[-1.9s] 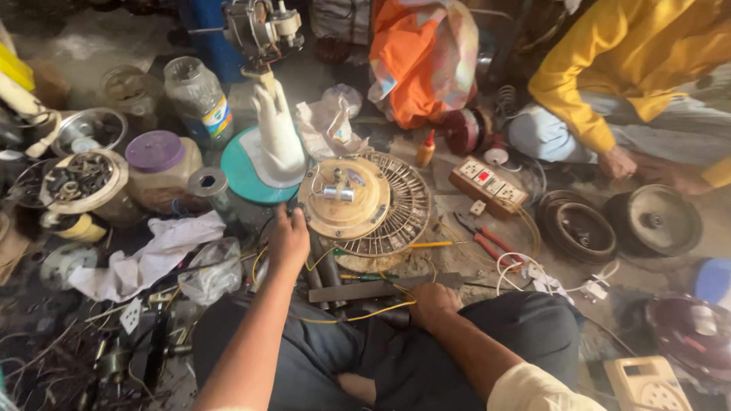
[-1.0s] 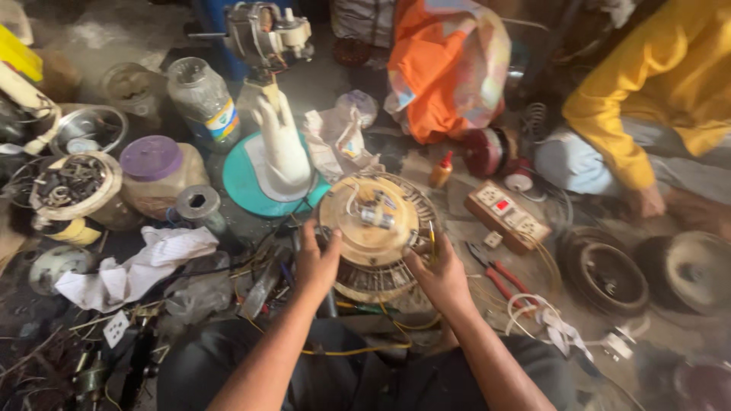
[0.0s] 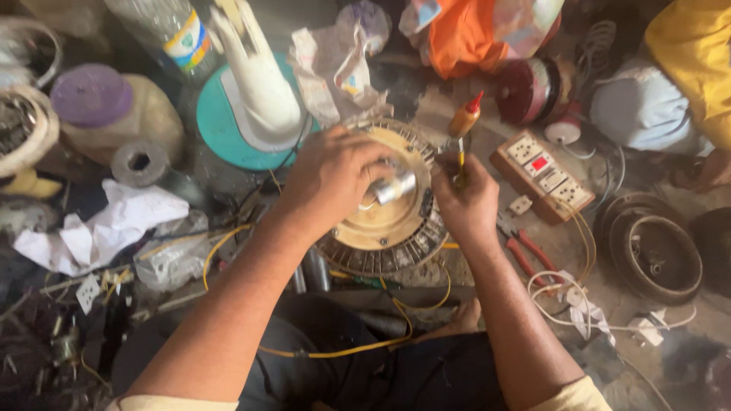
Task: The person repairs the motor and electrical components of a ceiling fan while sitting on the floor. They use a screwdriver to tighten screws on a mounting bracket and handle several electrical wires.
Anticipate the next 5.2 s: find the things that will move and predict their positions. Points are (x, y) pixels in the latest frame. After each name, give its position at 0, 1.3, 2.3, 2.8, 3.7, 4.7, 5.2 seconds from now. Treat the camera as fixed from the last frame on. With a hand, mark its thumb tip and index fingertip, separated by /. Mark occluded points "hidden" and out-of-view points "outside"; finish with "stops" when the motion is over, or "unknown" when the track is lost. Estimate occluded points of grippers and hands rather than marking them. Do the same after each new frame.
cream ceiling fan motor with capacitor: (377, 192) (379, 190) (377, 181) (376, 174) (389, 181) (406, 182) (368, 186)
yellow-handled screwdriver: (460, 163) (468, 182) (432, 188) (478, 176) (404, 188) (447, 180) (412, 178)
left hand: (389, 173)/(391, 156) (334, 191)/(328, 182) (397, 190)/(401, 176) (416, 197)/(401, 195) (363, 180)/(358, 144) unknown
right hand: (436, 171)/(440, 159) (439, 179)/(446, 174) (422, 192)/(421, 188) (457, 175)/(448, 172) (385, 192)/(389, 178) (428, 180)/(441, 169) (388, 179)/(396, 164)

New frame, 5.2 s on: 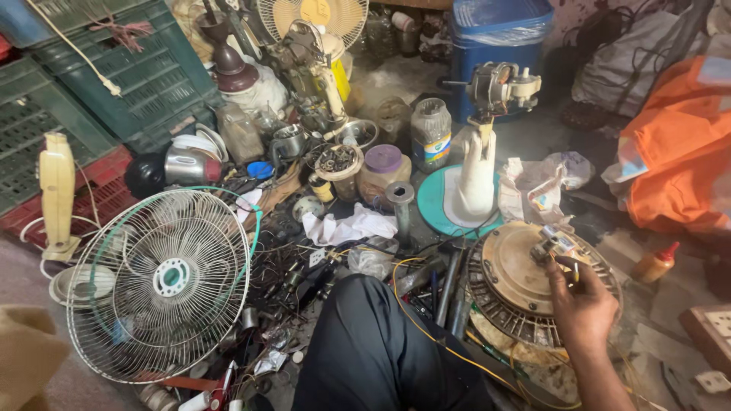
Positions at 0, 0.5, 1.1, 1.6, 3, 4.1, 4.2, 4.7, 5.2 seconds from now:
cream ceiling fan motor with capacitor: (531, 266) (534, 273) (545, 265) stops
yellow-handled screwdriver: (576, 275) (582, 283) (589, 278) (581, 272) (570, 264) (567, 288) (566, 284) stops
right hand: (552, 267)/(564, 260) (557, 271)/(564, 266) (570, 267)/(566, 271) (562, 264)/(563, 264) (555, 261)/(560, 260) (561, 288)/(569, 278) (562, 288)/(569, 279) (567, 289)/(572, 272) (560, 285)/(564, 270)

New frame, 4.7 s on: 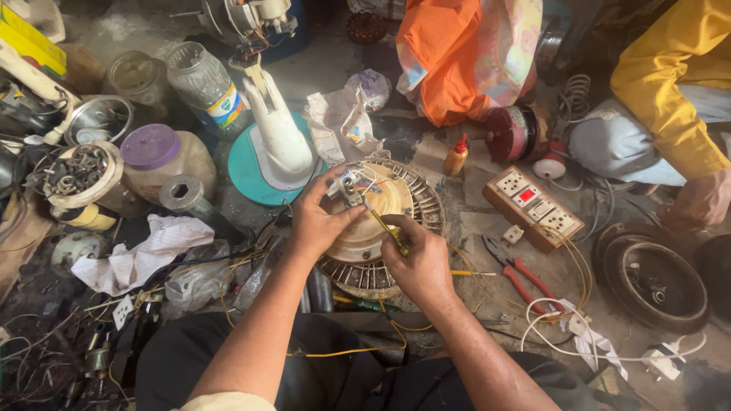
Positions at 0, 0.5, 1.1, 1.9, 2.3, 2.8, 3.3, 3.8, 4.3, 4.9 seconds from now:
yellow-handled screwdriver: (387, 229) (383, 232) (384, 233) (396, 201) (380, 193) (372, 193) (367, 189) (389, 207) (373, 244) (371, 244)
left hand: (365, 208)/(345, 167) (363, 208)/(344, 169) (361, 207)/(344, 168) (364, 220)/(356, 171) (361, 220)/(353, 171) (361, 220)/(355, 172) (363, 222)/(354, 173) (362, 220)/(351, 171) (358, 219)/(347, 170) (359, 214)/(350, 170)
right hand: (388, 238)/(388, 217) (381, 237)/(380, 218) (377, 234)/(380, 217) (380, 213)/(383, 191) (366, 205)/(367, 194) (362, 206)/(366, 197) (363, 205)/(368, 197) (383, 217)/(389, 187) (371, 254)/(375, 231) (365, 251)/(369, 228)

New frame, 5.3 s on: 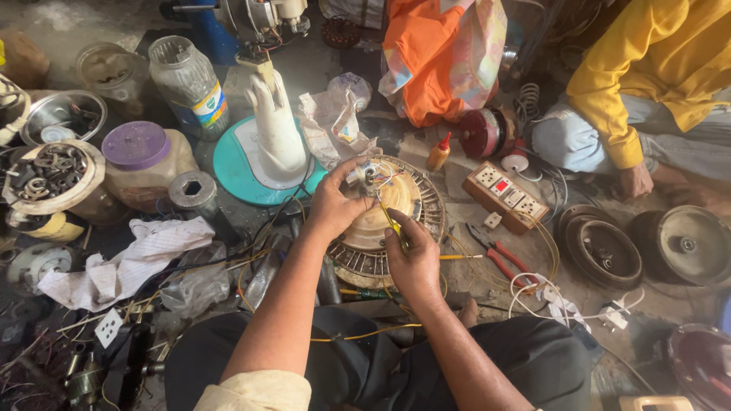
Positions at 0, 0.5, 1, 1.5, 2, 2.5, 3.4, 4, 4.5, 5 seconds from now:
yellow-handled screwdriver: (395, 227) (392, 230) (393, 231) (389, 219) (389, 221) (399, 189) (408, 184) (406, 185) (408, 187) (414, 205)
left hand: (377, 201)/(367, 159) (377, 200)/(368, 159) (376, 201)/(369, 160) (375, 201)/(368, 162) (378, 203)/(368, 161) (378, 212)/(372, 165) (381, 213)/(374, 165) (381, 213)/(373, 167) (365, 204)/(396, 170) (382, 204)/(384, 177)
right hand: (388, 232)/(392, 210) (397, 216)/(387, 217) (394, 211)/(385, 216) (391, 219)/(391, 217) (388, 227)/(393, 214) (386, 201)/(385, 190) (380, 196)/(381, 189) (378, 194)/(380, 189) (390, 201)/(399, 163) (412, 214)/(410, 192)

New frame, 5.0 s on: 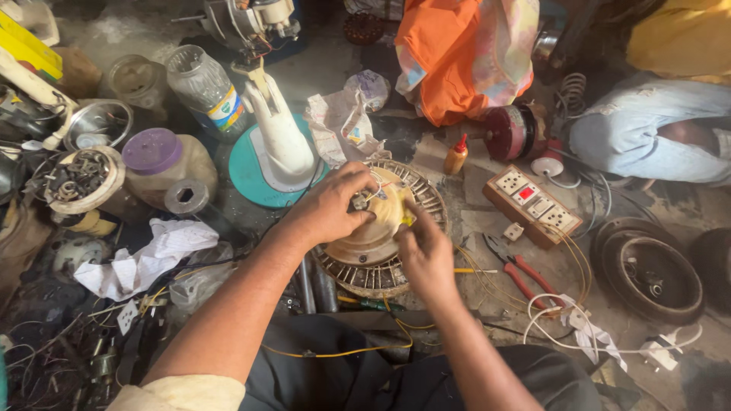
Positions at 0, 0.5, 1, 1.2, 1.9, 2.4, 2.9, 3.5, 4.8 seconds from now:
yellow-handled screwdriver: (407, 219) (389, 239) (387, 239) (387, 241) (383, 234) (376, 237) (377, 235) (377, 226) (415, 194)
left hand: (369, 217)/(371, 189) (370, 213)/(371, 189) (367, 214)/(370, 190) (367, 213)/(370, 191) (362, 214)/(366, 191) (364, 217)/(365, 192) (362, 217)/(365, 193) (360, 215)/(365, 193) (375, 213)/(373, 172)
right hand: (403, 229)/(404, 204) (385, 246)/(386, 222) (384, 247)/(384, 223) (381, 246)/(381, 224) (377, 234)/(385, 225) (369, 235)/(378, 224) (371, 247)/(374, 225) (372, 223)/(372, 223) (407, 199)/(404, 207)

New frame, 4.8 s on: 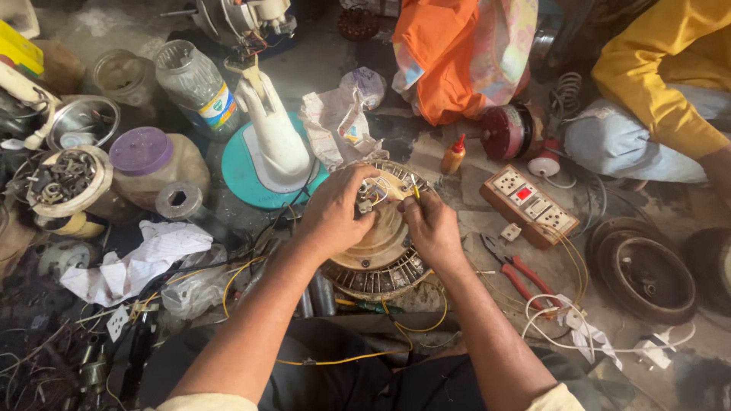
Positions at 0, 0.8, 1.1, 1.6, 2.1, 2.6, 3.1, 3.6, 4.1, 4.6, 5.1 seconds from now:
yellow-handled screwdriver: (417, 194) (433, 199) (429, 197) (421, 199) (417, 206) (415, 206) (410, 206) (408, 205) (404, 203) stops
left hand: (376, 214)/(375, 173) (389, 205)/(391, 198) (389, 205)/(391, 200) (387, 215)/(369, 166) (367, 198)/(369, 182) (360, 195)/(366, 183) (353, 192)/(362, 181) (354, 194)/(361, 182) (349, 195)/(359, 187) (349, 196)/(357, 184) (350, 194)/(355, 181)
right hand: (409, 200)/(405, 208) (411, 208)/(408, 200) (406, 211)/(410, 201) (408, 201)/(416, 200) (392, 218)/(397, 214) (388, 210)/(386, 213) (381, 203)/(380, 205) (378, 204)/(379, 208) (375, 206)/(377, 206) stops

